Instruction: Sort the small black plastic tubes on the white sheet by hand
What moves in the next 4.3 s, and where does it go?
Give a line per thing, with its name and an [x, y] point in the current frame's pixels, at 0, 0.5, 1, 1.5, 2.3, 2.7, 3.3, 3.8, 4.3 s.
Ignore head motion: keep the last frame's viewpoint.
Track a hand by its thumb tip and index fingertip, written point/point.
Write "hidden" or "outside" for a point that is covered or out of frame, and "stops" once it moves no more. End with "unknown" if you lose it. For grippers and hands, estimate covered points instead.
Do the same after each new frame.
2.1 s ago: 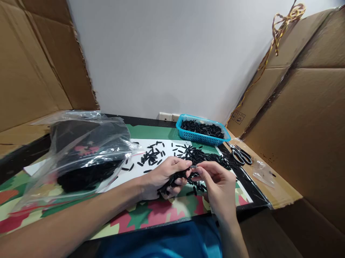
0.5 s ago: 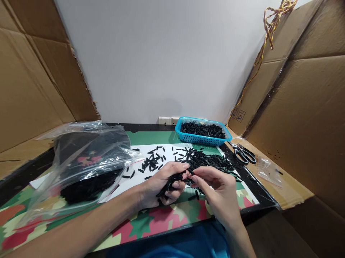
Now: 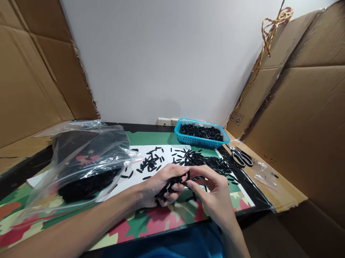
bunch of small black plastic tubes: [169, 186] [169, 186] [173, 188] [170, 193] [169, 186] stops
left hand: [191, 165]/[181, 180] [190, 163]/[181, 179] [193, 166]/[185, 180] [195, 171]/[185, 185] [193, 169]/[182, 182] [193, 169]/[181, 180] [191, 173]/[180, 182] [192, 169]/[180, 180] [193, 168]/[181, 181]
right hand: [188, 181]/[185, 172] [194, 175]/[192, 168] [218, 124]/[217, 116] [193, 176]/[188, 176] [200, 171]/[199, 174] [195, 174]/[194, 177] [188, 181]/[188, 171] [193, 176]/[196, 166] [188, 179]/[189, 169]

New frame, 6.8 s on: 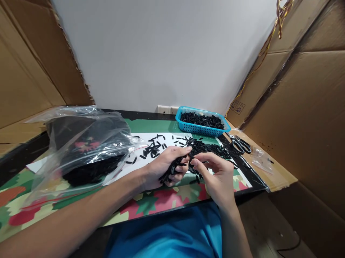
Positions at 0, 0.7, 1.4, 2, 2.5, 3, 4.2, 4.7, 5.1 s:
small black plastic tube: [192, 155] [190, 158] [189, 159] [240, 136] hidden hidden hidden hidden hidden
right hand: [194, 160]/[192, 161] [190, 165]/[190, 154] [189, 165]/[185, 155] [229, 135]/[243, 127] [186, 151]/[186, 158] [184, 160]/[182, 163] [196, 161]/[195, 159] [196, 161]/[195, 156] [186, 163]/[182, 160]

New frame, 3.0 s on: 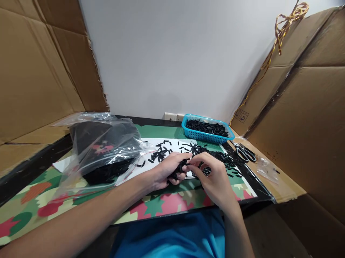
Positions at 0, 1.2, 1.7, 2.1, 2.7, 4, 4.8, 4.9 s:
left hand: [197, 153]/[189, 162] [202, 156]/[191, 168] [195, 153]/[188, 161] [195, 153]/[190, 163] [202, 156]/[190, 166] stops
right hand: [191, 164]/[189, 167] [202, 165]/[201, 163] [202, 165]/[201, 160] [193, 167]/[189, 164] [201, 164]/[199, 162] [202, 166]/[201, 166] stops

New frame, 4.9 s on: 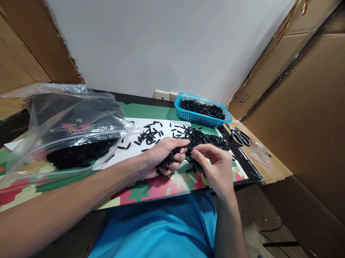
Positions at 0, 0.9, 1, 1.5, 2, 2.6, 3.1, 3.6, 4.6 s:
long white pointed stick: [209, 167] [209, 167] [209, 167] [213, 169] [242, 174] [254, 171] [246, 175] [233, 172] [233, 173]
left hand: [193, 140]/[179, 152] [194, 141]/[180, 152] [195, 140]/[180, 151] [193, 141]/[179, 152] [196, 142]/[179, 153] stops
right hand: [193, 152]/[192, 152] [210, 148]/[211, 153] [206, 153]/[212, 154] [207, 156]/[207, 150] [221, 153]/[226, 147] [213, 154]/[216, 154] [208, 156]/[215, 156] [200, 159]/[202, 158] [198, 154]/[204, 161]

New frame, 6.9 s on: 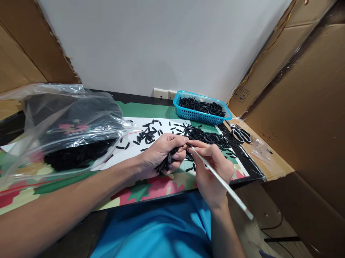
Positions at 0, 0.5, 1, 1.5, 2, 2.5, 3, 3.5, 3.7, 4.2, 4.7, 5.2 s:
long white pointed stick: [221, 181] [231, 169] [231, 167] [231, 166] [231, 167] [231, 173] [215, 192] [216, 190] [236, 180] [236, 170] [234, 171] [232, 173]
right hand: [193, 151]/[195, 159] [194, 152]/[201, 155] [194, 154]/[201, 156] [195, 154]/[201, 157] [194, 156]/[200, 158] [191, 157]/[198, 161] [194, 157]/[192, 163] [195, 153]/[191, 160] [200, 150]/[207, 158] [198, 154]/[206, 158] [195, 155]/[201, 157] [193, 156]/[199, 158]

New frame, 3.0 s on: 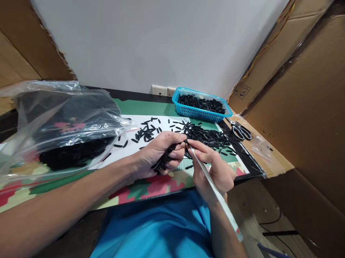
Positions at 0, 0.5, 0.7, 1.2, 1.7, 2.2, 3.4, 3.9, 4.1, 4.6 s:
long white pointed stick: [215, 191] [216, 188] [236, 178] [236, 168] [235, 169] [232, 171] [215, 197] [209, 200] [211, 193] [215, 160]
right hand: [193, 155]/[191, 161] [194, 151]/[190, 158] [200, 148]/[206, 155] [197, 152]/[206, 156] [194, 153]/[201, 155] [192, 154]/[199, 156] [192, 155]/[188, 163] [190, 155]/[183, 158] [195, 151]/[189, 155] [215, 141]/[209, 143]

